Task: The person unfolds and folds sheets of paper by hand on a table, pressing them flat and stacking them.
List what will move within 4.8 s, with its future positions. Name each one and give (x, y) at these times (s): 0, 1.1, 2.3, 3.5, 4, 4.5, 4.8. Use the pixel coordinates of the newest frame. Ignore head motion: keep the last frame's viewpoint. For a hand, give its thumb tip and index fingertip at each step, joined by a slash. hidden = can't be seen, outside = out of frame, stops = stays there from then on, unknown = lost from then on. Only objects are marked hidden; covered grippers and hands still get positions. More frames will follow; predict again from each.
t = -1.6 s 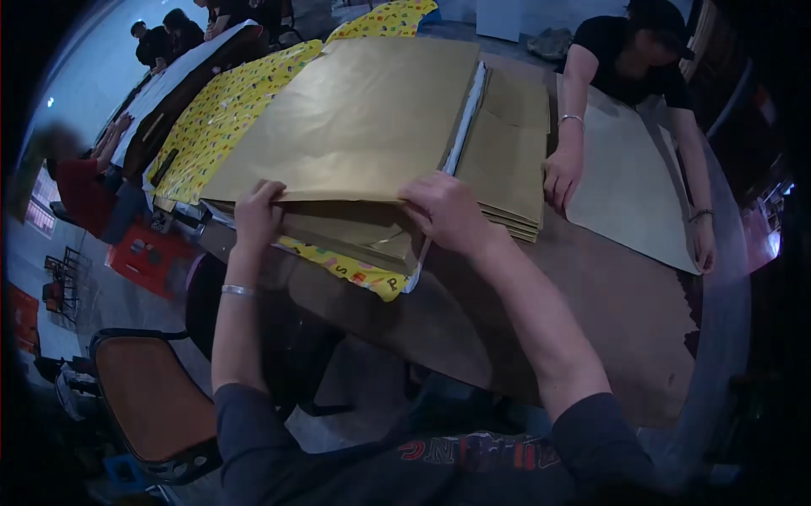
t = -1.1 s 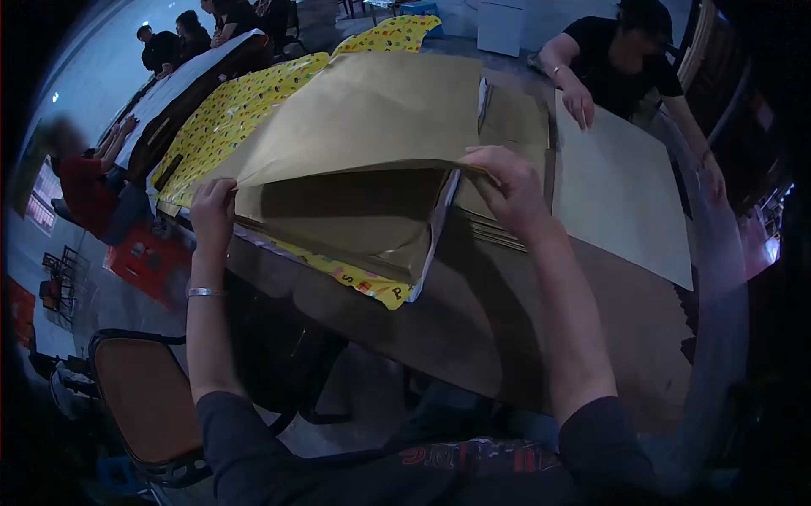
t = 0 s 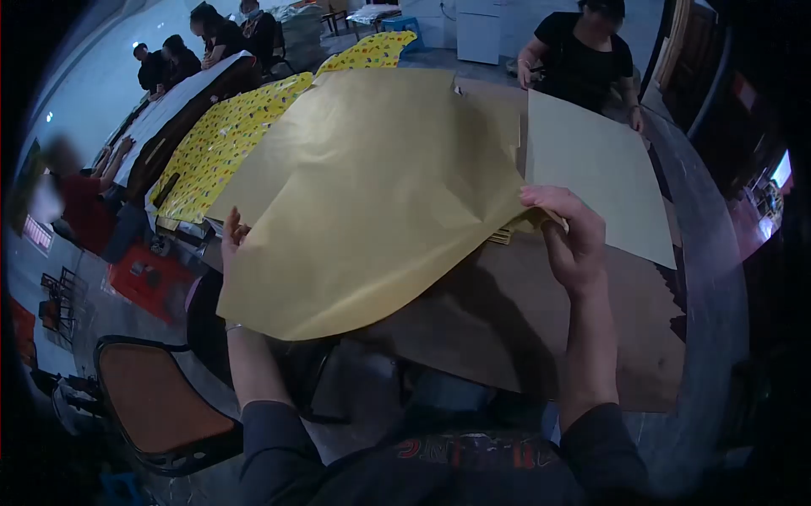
large gold paper sheet: (374, 196) (675, 337) (598, 244) (596, 218) (586, 243) (564, 271) (574, 282)

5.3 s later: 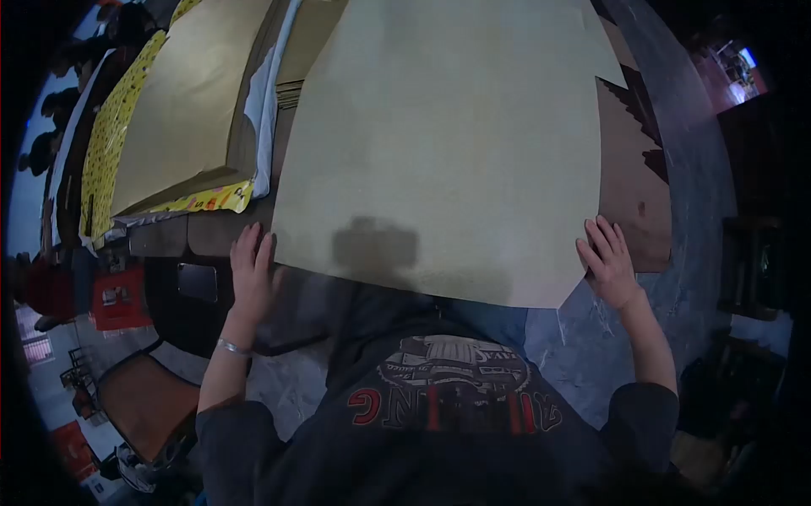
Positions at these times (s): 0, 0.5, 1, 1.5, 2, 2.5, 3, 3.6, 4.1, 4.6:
large gold paper sheet: (437, 164) (446, 173) (509, 175) (494, 221) (517, 176) (518, 132) (513, 141) (511, 147) (518, 128) (522, 123)
left hand: (278, 269)/(271, 233) (290, 260)/(293, 251) (317, 253)/(307, 192) (318, 334)/(314, 327) (366, 161)/(366, 150) (410, 75)/(395, 55) (270, 41)/(263, 22) (113, 144)/(114, 140) (388, 125)/(377, 96) (387, 142)/(374, 116)
right hand: (590, 264)/(578, 242) (585, 264)/(583, 250) (681, 292)/(673, 274) (695, 331)/(695, 318) (684, 190)/(674, 205) (645, 131)/(646, 146) (643, 143)/(645, 149) (640, 143)/(640, 151) (648, 145)/(646, 150) (645, 136)/(647, 149)

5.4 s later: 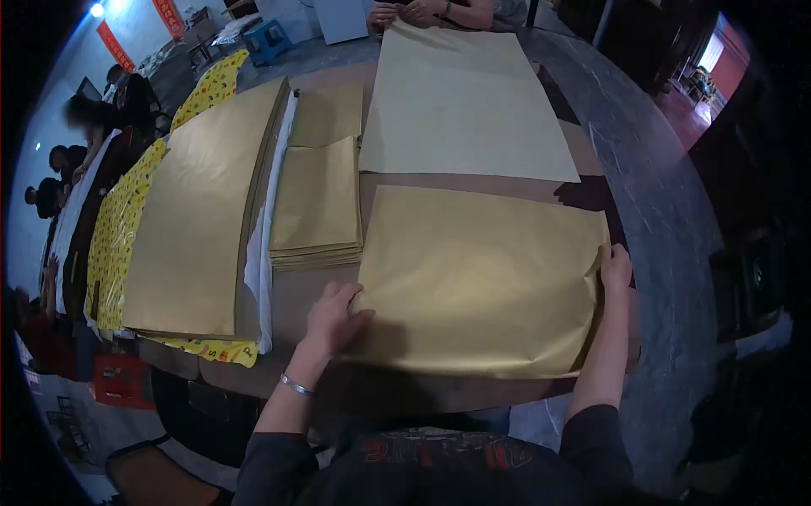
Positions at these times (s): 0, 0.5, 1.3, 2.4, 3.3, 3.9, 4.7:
large gold paper sheet: (482, 276) (492, 279) (490, 279) (485, 277) (501, 283) (511, 294) (515, 297)
left hand: (368, 313)/(358, 288) (371, 316)/(362, 292) (370, 314)/(361, 291) (451, 244)/(445, 223) (448, 239)/(445, 219) stops
right hand: (607, 244)/(611, 252) (603, 248)/(607, 254) (604, 248)/(609, 253) (602, 248)/(609, 254) (579, 285)/(597, 268) (470, 314)/(491, 285) (611, 335)/(626, 318)

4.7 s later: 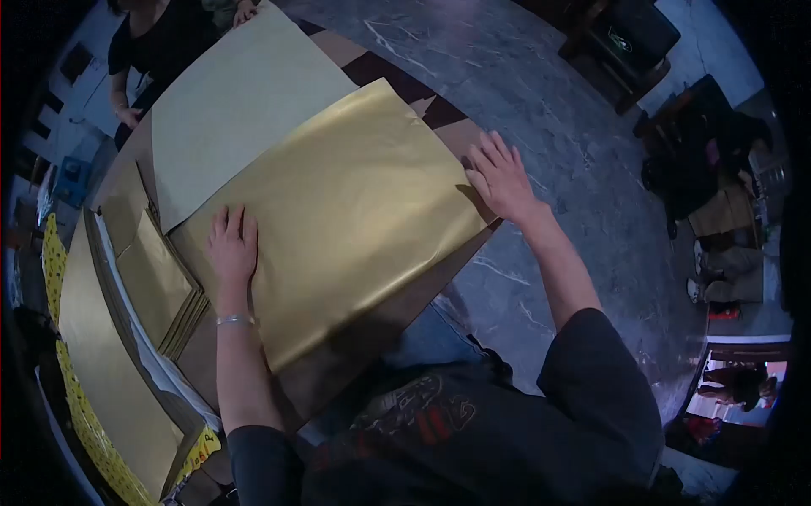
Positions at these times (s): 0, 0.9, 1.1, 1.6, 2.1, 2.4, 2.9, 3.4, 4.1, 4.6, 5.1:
large gold paper sheet: (342, 218) (295, 237) (290, 242) (280, 262) (279, 259) (285, 255) (294, 245) (291, 249) (296, 250) (288, 255) (303, 245)
left hand: (250, 222)/(238, 206) (329, 224)/(298, 206) (311, 278)/(278, 262) (261, 378)/(236, 368) (246, 385)/(262, 383) (260, 378)/(270, 383) (282, 300)/(278, 288) (333, 341)/(340, 307) (306, 364)/(307, 333) (292, 364)/(279, 336) (294, 343)/(277, 315)
right hand: (469, 174)/(474, 148) (297, 205)/(285, 184) (297, 201)/(287, 181) (298, 195)/(288, 178) (297, 199)/(286, 180) (297, 198)/(288, 179) (295, 202)/(285, 182) stops

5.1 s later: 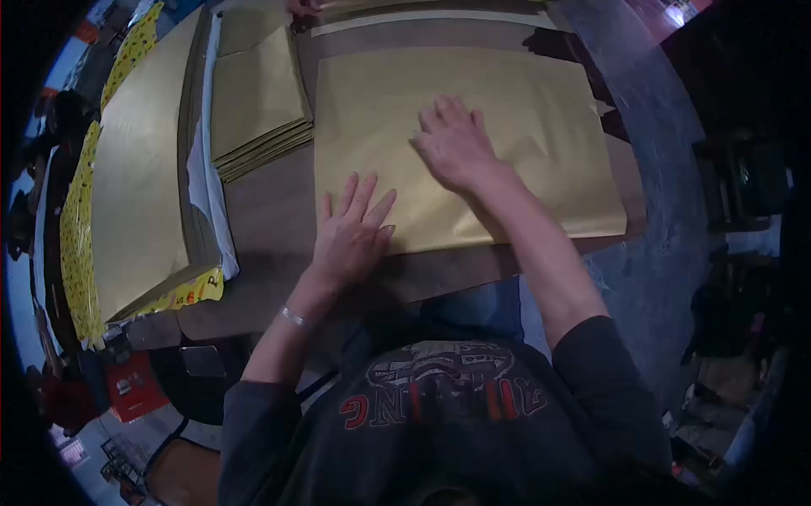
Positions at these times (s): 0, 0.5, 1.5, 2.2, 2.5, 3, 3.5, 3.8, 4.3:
large gold paper sheet: (463, 145) (493, 152) (508, 152) (505, 149) (501, 151) (500, 151) (507, 137) (474, 189) (593, 15)
left hand: (387, 231)/(389, 193) (381, 228)/(374, 186) (380, 227)/(375, 183) (371, 224)/(368, 185) (372, 226)/(376, 192) (342, 267)/(358, 247) (337, 201)/(344, 190) (436, 106)/(446, 56) (278, 12)/outside
right hand: (417, 136)/(426, 113) (409, 214)/(426, 173) (592, 214)/(608, 191) (433, 239)/(440, 196) (579, 226)/(598, 203) (622, 221)/(644, 206) (416, 222)/(431, 215) (470, 134)/(486, 114) unknown

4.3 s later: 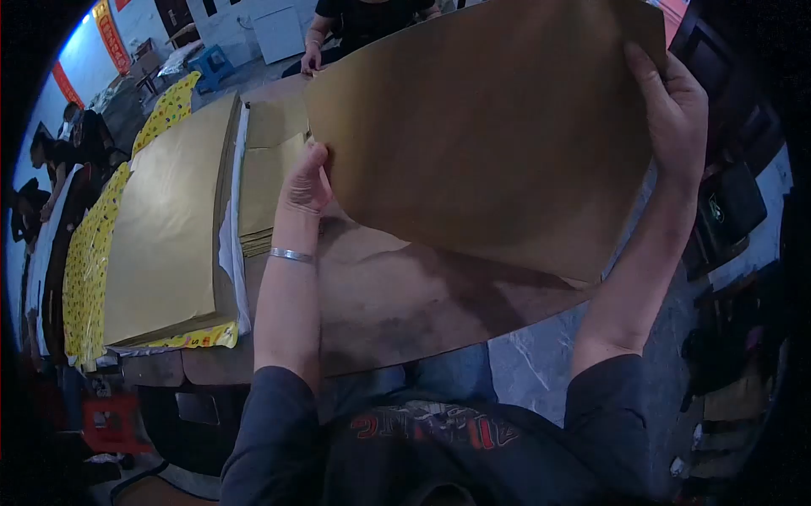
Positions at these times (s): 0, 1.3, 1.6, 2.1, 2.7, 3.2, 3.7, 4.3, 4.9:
large gold paper sheet: (488, 145) (435, 313) (419, 317) (409, 290) (413, 263) (410, 262) (415, 260) (426, 267) (421, 267)
left hand: (319, 144)/(336, 115) (335, 408)/(337, 403) (328, 408)/(326, 406) (280, 273)/(281, 267) (324, 268)/(325, 263) (322, 267)/(316, 250) (320, 264)/(316, 247) (334, 274)/(325, 258) (337, 285)/(328, 264)
right hand: (632, 46)/(619, 41) (539, 382)/(535, 374) (508, 347)/(502, 325) (499, 326)/(494, 318) (503, 295)/(505, 296) (501, 295)/(508, 306) (498, 300)/(506, 310) (518, 298)/(526, 306) (516, 295)/(525, 304)

